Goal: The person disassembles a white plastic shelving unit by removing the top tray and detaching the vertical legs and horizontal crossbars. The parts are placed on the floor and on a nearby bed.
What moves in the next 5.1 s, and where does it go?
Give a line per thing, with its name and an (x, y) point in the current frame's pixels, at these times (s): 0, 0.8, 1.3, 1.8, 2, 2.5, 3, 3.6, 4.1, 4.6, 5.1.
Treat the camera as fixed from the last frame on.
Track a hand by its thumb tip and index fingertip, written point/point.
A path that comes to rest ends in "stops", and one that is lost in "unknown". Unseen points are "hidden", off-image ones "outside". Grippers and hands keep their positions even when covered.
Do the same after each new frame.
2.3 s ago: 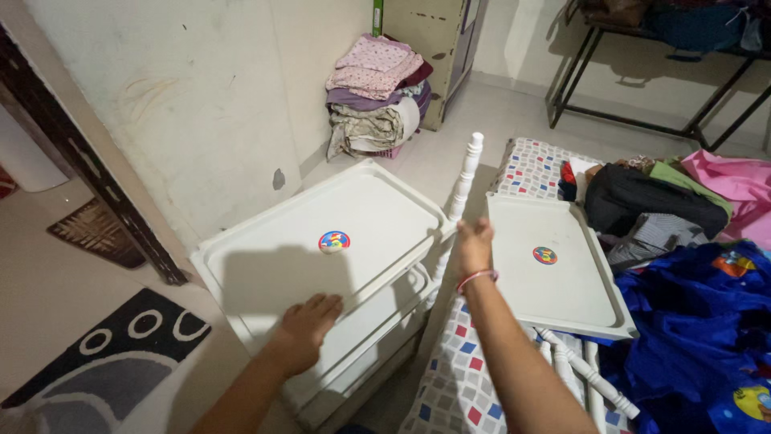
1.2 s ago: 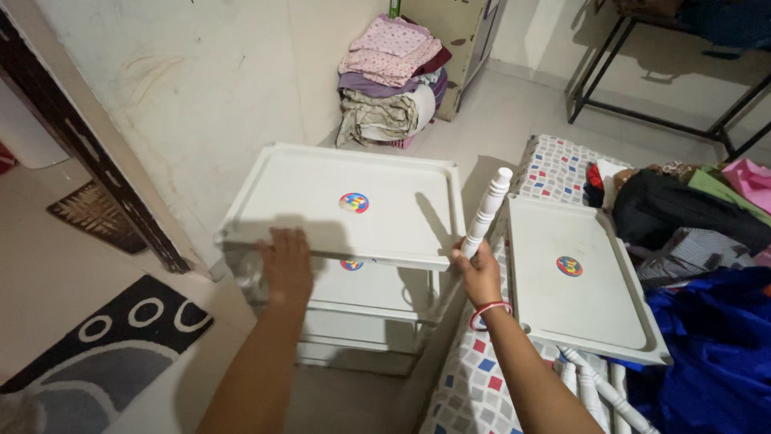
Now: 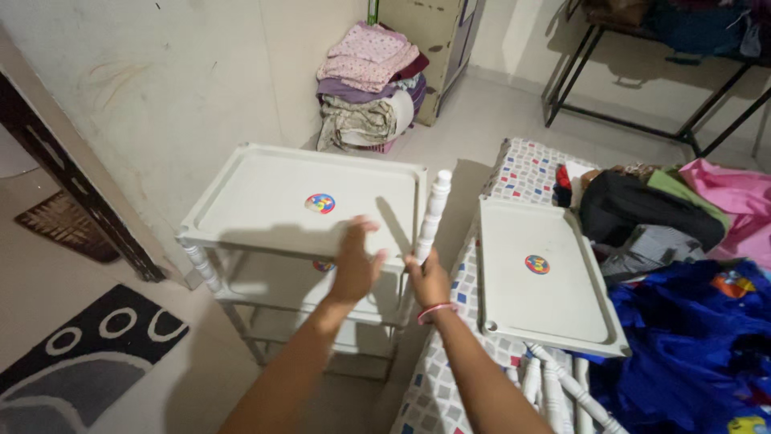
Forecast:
white plastic shelving unit: (316, 277) (310, 307) (310, 305) (323, 308) (323, 308) (323, 308) (323, 308) (323, 308) (314, 318) stops
white plastic tray with sticker: (319, 204) (320, 226) (323, 225) (332, 226) (332, 226) (332, 226) (332, 226) (332, 226) (328, 233) stops
white ribbed plastic leg: (431, 219) (419, 257) (451, 204) (469, 296) (552, 357) (607, 419) stops
left hand: (385, 249)/(375, 227) (433, 266)/(429, 274) (457, 232)/(436, 210) (483, 329)/(473, 308) (519, 382)/(513, 347) (480, 371)/(479, 346) (410, 354)/(410, 334) (369, 354)/(365, 333) (389, 322)/(387, 317) (378, 312)/(386, 310) (374, 313)/(386, 316)
right hand: (409, 259)/(421, 254) (390, 320)/(392, 305) (396, 312)/(400, 297) (461, 383)/(489, 338) (534, 408)/(551, 380) outside/(639, 431) (496, 377)/(521, 344) (421, 291)/(436, 273) (404, 337)/(400, 317) (397, 325)/(393, 320) (392, 329)/(391, 328)

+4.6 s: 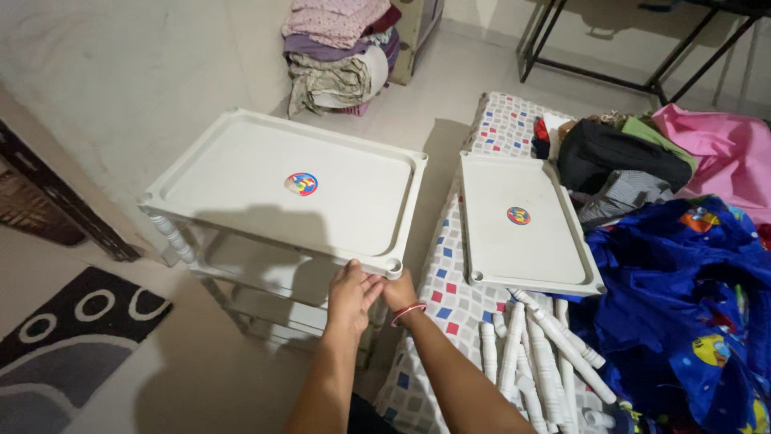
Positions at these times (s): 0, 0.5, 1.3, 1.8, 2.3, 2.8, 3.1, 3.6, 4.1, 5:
white plastic shelving unit: (289, 275) (286, 276) (284, 264) (292, 274) (296, 278) (288, 269) (289, 276) (285, 287) (341, 272) (302, 288)
white plastic tray with sticker: (301, 184) (300, 186) (301, 178) (307, 180) (306, 186) (305, 178) (306, 184) (296, 200) (338, 170) (306, 175)
left hand: (357, 264)/(365, 262) (353, 265)/(365, 268) (364, 265)/(368, 271) (408, 285)/(397, 265) (403, 287)/(401, 277) (408, 299)/(402, 282) (411, 292)/(409, 286) (394, 306)/(388, 307) (308, 283)/(301, 271) (387, 289)/(377, 277)
right hand: (377, 277)/(373, 272) (372, 280)/(371, 279) (374, 280)/(372, 277) (410, 271)/(403, 261) (391, 258)/(387, 265) (401, 247)/(395, 258) (394, 253)/(395, 270) (407, 218)/(402, 219) (396, 233)/(399, 232) (406, 272)/(391, 262)

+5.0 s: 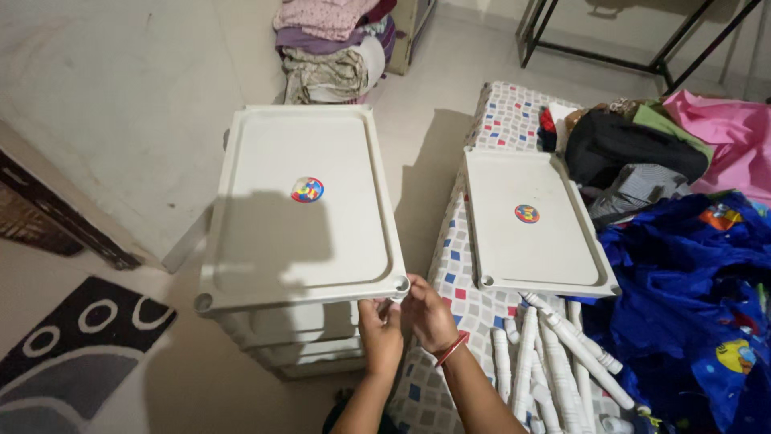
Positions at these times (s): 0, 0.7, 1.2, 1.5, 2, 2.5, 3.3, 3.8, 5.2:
white plastic shelving unit: (307, 307) (318, 321) (313, 315) (308, 319) (332, 287) (324, 297) (315, 297) (294, 311) (280, 328)
white plastic tray with sticker: (307, 189) (319, 197) (320, 189) (322, 193) (322, 195) (305, 206) (302, 205) (278, 216) (276, 226)
white ribbed plastic leg: hidden hidden hidden hidden (434, 212) (434, 230) (419, 260) (408, 281) (393, 345)
left hand: (396, 304)/(386, 292) (412, 309)/(406, 300) (413, 310)/(406, 312) (384, 312)/(374, 315) (246, 307)/(245, 307) (314, 315)/(288, 311) (347, 280)/(327, 275) (294, 284)/(281, 281) (343, 300)/(350, 298)
right hand: (415, 287)/(400, 276) (384, 267)/(398, 278) (393, 247)/(392, 253) (387, 238)/(387, 241) (335, 269)/(331, 275) (408, 237)/(403, 234) (435, 220)/(435, 196) (415, 232)/(417, 240) (403, 264)/(405, 298)

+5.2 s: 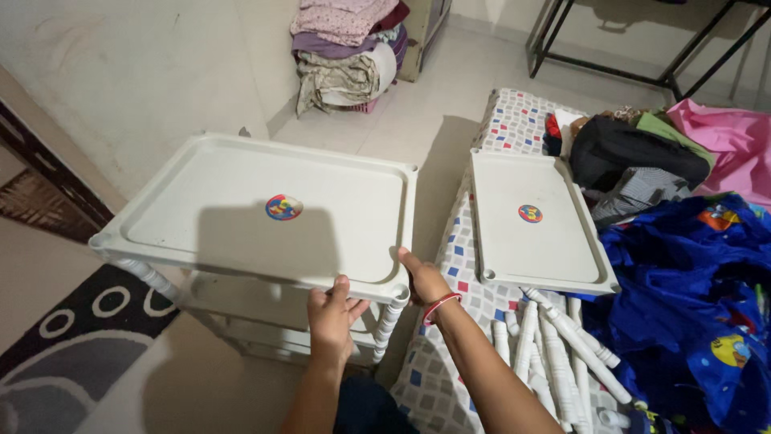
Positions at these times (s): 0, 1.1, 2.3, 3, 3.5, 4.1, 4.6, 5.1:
white plastic shelving unit: (283, 301) (283, 303) (314, 296) (308, 318) (302, 320) (298, 329) (301, 331) (313, 319)
white plastic tray with sticker: (283, 207) (283, 212) (267, 202) (293, 205) (295, 201) (294, 203) (292, 199) (339, 144)
white ribbed plastic leg: (388, 323) (381, 320) (406, 232) (393, 313) stops
left hand: (343, 277)/(349, 277) (355, 272)/(356, 267) (277, 287)/(280, 286) (350, 325)/(361, 336) (353, 283)/(357, 279) (349, 290)/(354, 285) (353, 294)/(356, 285) (330, 267)/(340, 262)
right hand: (401, 249)/(402, 281) (359, 307)/(365, 305) (402, 223)/(408, 210) (384, 302)/(381, 292) (384, 294)/(383, 286) (378, 302)/(374, 294) (379, 300)/(379, 294) (371, 308)/(372, 305)

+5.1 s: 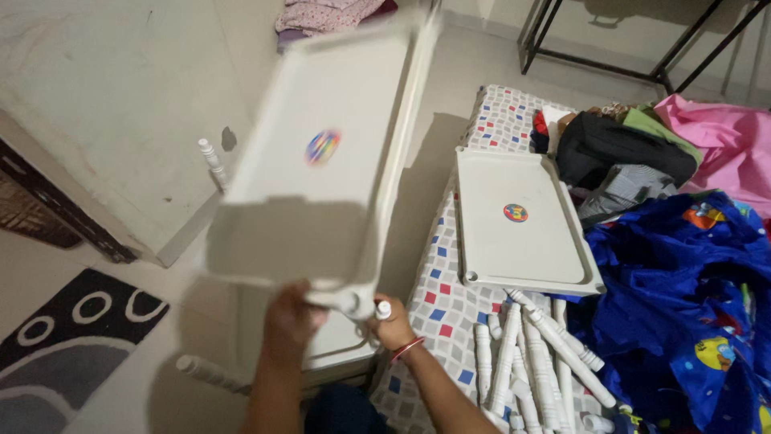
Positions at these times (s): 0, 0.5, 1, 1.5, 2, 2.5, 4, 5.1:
white plastic shelving unit: (301, 325) (291, 306) (293, 284) (293, 284) (293, 284) (293, 284) (304, 267) (313, 218)
white plastic tray with sticker: (322, 148) (424, 120) (383, 104) (495, 131) (528, 224) (521, 237) (516, 231) (516, 231)
white ribbed plastic leg: (381, 319) (380, 337) hidden hidden hidden hidden (376, 279) (336, 232)
left hand: (315, 274)/(325, 269) (389, 282)/(390, 260) (329, 241)/(322, 202) (416, 305)/(424, 256) (409, 316)/(412, 271) (409, 317)/(414, 282) (373, 305)/(342, 280) (288, 283)/(281, 267)
right hand: (359, 315)/(360, 311) (374, 343)/(392, 299) (351, 260)/(379, 231) (487, 221)/(496, 211) (535, 279)/(527, 266) (534, 308)/(529, 273) (371, 273)/(372, 271) (342, 224)/(349, 229)

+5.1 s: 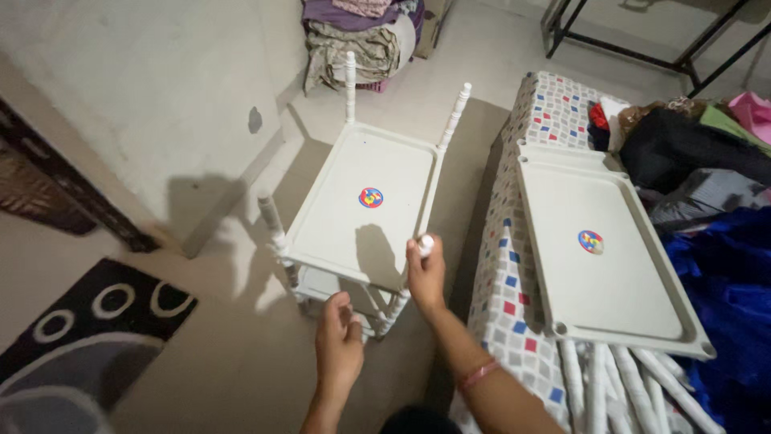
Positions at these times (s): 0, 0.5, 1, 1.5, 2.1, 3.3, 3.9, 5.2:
white plastic shelving unit: (364, 229) (366, 218) (367, 201) (359, 207) (366, 218) (358, 212) (361, 216) (385, 230)
white ribbed plastic leg: (420, 260) (432, 280) (420, 256) (414, 241) (429, 247) (687, 394) (666, 416) (666, 416)
left hand: (358, 316)/(347, 296) (369, 317)/(377, 270) (363, 300)/(374, 266) (371, 266)/(375, 253) (372, 263)/(378, 257) (361, 266)/(369, 254) (342, 254)/(338, 237) (353, 270)/(364, 240)
right hand: (410, 243)/(414, 247) (421, 278)/(427, 279) (409, 257)/(414, 257) (413, 230)/(416, 240) (421, 241)/(427, 240) (673, 363)/(730, 374) (435, 290)/(440, 261) (481, 271)/(450, 251)

